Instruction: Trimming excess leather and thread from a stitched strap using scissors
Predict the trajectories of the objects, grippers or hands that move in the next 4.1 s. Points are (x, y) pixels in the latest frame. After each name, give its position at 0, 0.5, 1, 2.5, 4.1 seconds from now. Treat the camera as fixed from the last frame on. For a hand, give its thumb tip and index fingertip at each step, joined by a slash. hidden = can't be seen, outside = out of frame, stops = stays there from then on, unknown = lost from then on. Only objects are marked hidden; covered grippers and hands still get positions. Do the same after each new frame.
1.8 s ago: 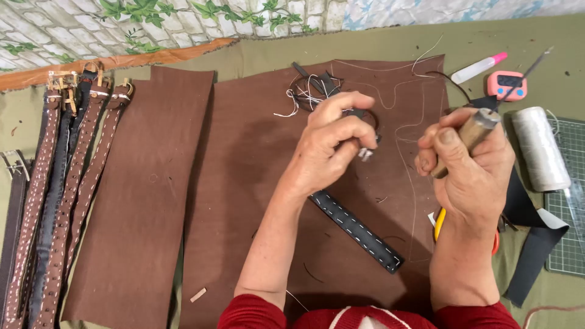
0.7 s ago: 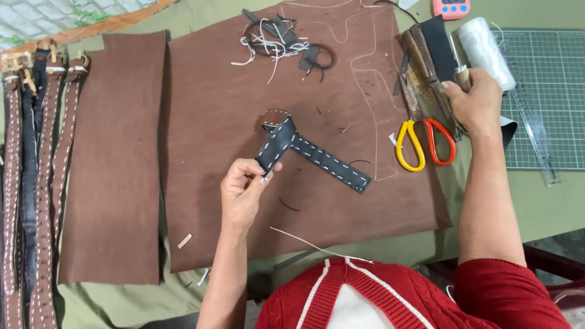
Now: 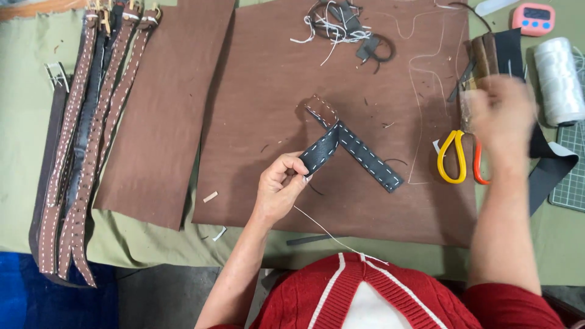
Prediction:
black strap with white stitching: (335, 131) (361, 143) (285, 121) (323, 126) (328, 127)
left hand: (308, 175)/(303, 175) (308, 187)/(316, 179) (241, 25)/(270, 46) (283, 16)/(281, 15) (329, 56)/(326, 47)
right hand: (471, 91)/(484, 83) (363, 161)/(352, 164) (324, 187)/(339, 207) (360, 133)/(366, 127) (334, 57)/(331, 50)

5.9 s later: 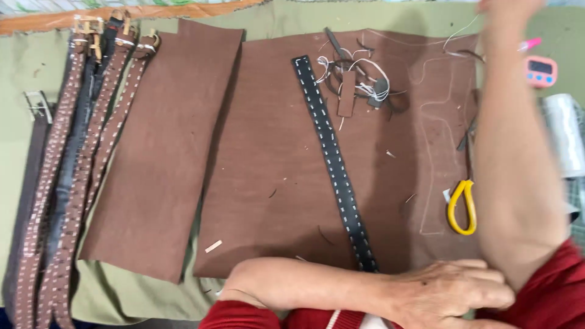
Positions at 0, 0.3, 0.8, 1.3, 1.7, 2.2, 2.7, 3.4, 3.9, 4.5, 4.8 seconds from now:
black strap with white stitching: (335, 164) (335, 164) (330, 169) (341, 174) (331, 195) (292, 198) (318, 175) (316, 184) (277, 210) (259, 224) (259, 224)
small brown leather piece: (346, 94) (351, 84) (388, 69) (431, 164) (447, 156) (391, 141) (428, 116) (409, 100) (401, 102) (394, 103) (396, 108)
left hand: (509, 328)/(495, 305) (347, 123)/(343, 123) (332, 119)/(319, 112) (357, 161)/(358, 149) (331, 223)/(341, 183) (241, 248)/(237, 229) (333, 149)/(336, 151) (378, 131)/(371, 117) (382, 131)/(376, 114) (373, 119)/(377, 110) (378, 122)/(379, 112)

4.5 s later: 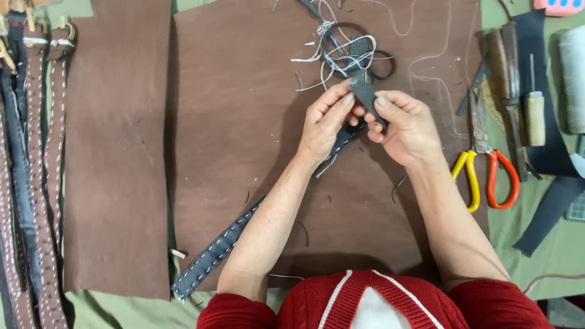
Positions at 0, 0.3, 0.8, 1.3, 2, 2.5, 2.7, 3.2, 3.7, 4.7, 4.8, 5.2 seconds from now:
small brown leather piece: (367, 97) (360, 99) (358, 100) (356, 98) (336, 46) (298, 40) (303, 42) (312, 61) (309, 65) (313, 67) (312, 67) (312, 62)
scissors with yellow and orange handles: (481, 147) (481, 147) (481, 146) (495, 151) (449, 64) (367, 93) (358, 97) (357, 102) (355, 107) stops
left hand: (352, 97)/(356, 84) (359, 100)/(359, 86) (345, 89)/(340, 80) (343, 88)/(341, 89) (313, 26)/(308, 42) (278, 34)/(275, 61) (290, 40)/(287, 59) (315, 42)/(309, 45) (299, 53)/(299, 51) (303, 52)/(296, 75) (303, 51)/(298, 73) (308, 44)/(306, 65)
right hand: (376, 100)/(370, 97) (369, 110)/(367, 109) (465, 177)/(487, 154) (490, 181)/(513, 159) (426, 110)/(437, 27) (349, 144)/(364, 64) (346, 152)/(361, 72) (332, 157)/(363, 76) (335, 167)/(358, 83) (332, 158)/(359, 91) (331, 156)/(359, 91) (329, 150)/(360, 91)

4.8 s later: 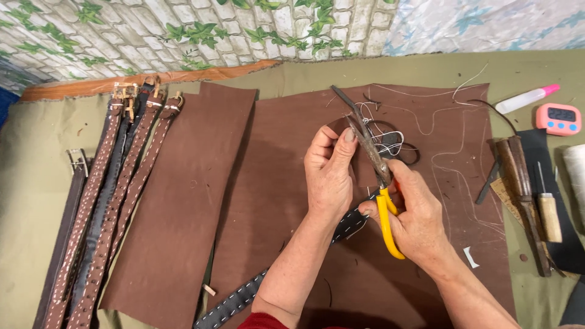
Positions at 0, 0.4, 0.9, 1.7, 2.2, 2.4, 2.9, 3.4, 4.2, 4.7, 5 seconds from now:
small brown leather piece: (356, 142) (356, 139) (355, 138) (360, 141) (358, 139) (360, 133) (359, 133) (358, 141) (365, 148) (364, 147) (368, 152)
left hand: (351, 131)/(345, 144) (355, 127)/(352, 140) (352, 128)/(350, 136) (359, 132)/(359, 141) (360, 128)/(356, 140) (366, 131)/(363, 141) (363, 131)/(360, 129) (359, 129)/(358, 124) (363, 131)/(363, 127) (363, 130)/(361, 128) (368, 134)/(364, 129)

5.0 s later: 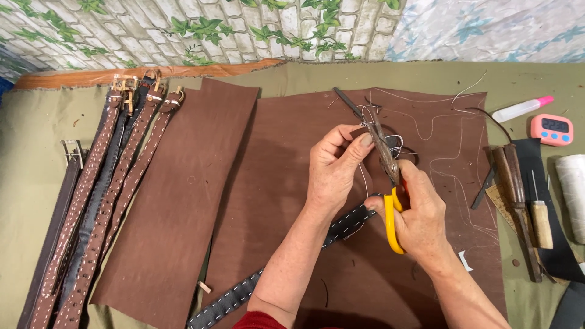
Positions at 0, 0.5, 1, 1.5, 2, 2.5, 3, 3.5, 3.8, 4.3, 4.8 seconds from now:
small brown leather piece: (372, 154) (373, 155) (372, 155) (377, 156) (376, 156) (387, 159) (400, 170) (362, 143) (382, 153) (371, 116) (356, 104)
scissors with yellow and orange handles: (392, 174) (392, 174) (391, 174) (394, 174) (395, 172) (455, 155) (448, 161) (460, 151) (466, 151) (457, 152) (424, 162)
left hand: (373, 135)/(369, 131) (373, 135)/(370, 130) (372, 133)/(372, 126) (377, 133)/(376, 128) (376, 135)/(374, 128) (376, 136)/(383, 126) (365, 131)/(403, 139) (383, 142)/(381, 134) (402, 157)/(398, 145) (373, 136)/(368, 126) (369, 128)/(355, 116)
right hand: (364, 201)/(396, 164) (364, 201)/(396, 165) (363, 200)/(394, 166) (361, 203)/(396, 164) (370, 196)/(395, 167) (414, 183)/(438, 149) (409, 191)/(428, 162) (423, 173)/(442, 148) (422, 173)/(443, 151) (430, 174)/(443, 146) (403, 182)/(411, 152)

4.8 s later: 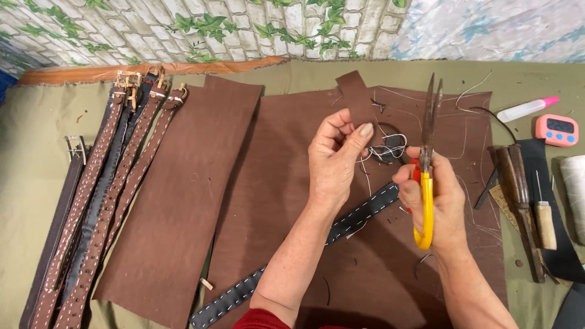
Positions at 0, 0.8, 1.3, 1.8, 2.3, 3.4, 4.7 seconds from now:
small brown leather piece: (358, 102) (398, 122) (418, 133) (347, 111) (333, 108) (340, 132) (336, 120)
scissors with yellow and orange handles: (426, 161) (451, 156) (465, 155) (414, 169) (384, 173) (389, 172) (383, 171)
left hand: (371, 126)/(358, 115) (401, 150)/(391, 131) (413, 161)/(405, 137) (358, 121)/(347, 119) (343, 120)/(332, 114) (361, 127)/(344, 103) (350, 120)/(343, 120)
right hand: (405, 181)/(413, 151) (420, 172)/(429, 153) (421, 178)/(438, 150) (385, 197)/(407, 152) (360, 206)/(385, 165) (363, 204)/(393, 163) (355, 204)/(388, 160)

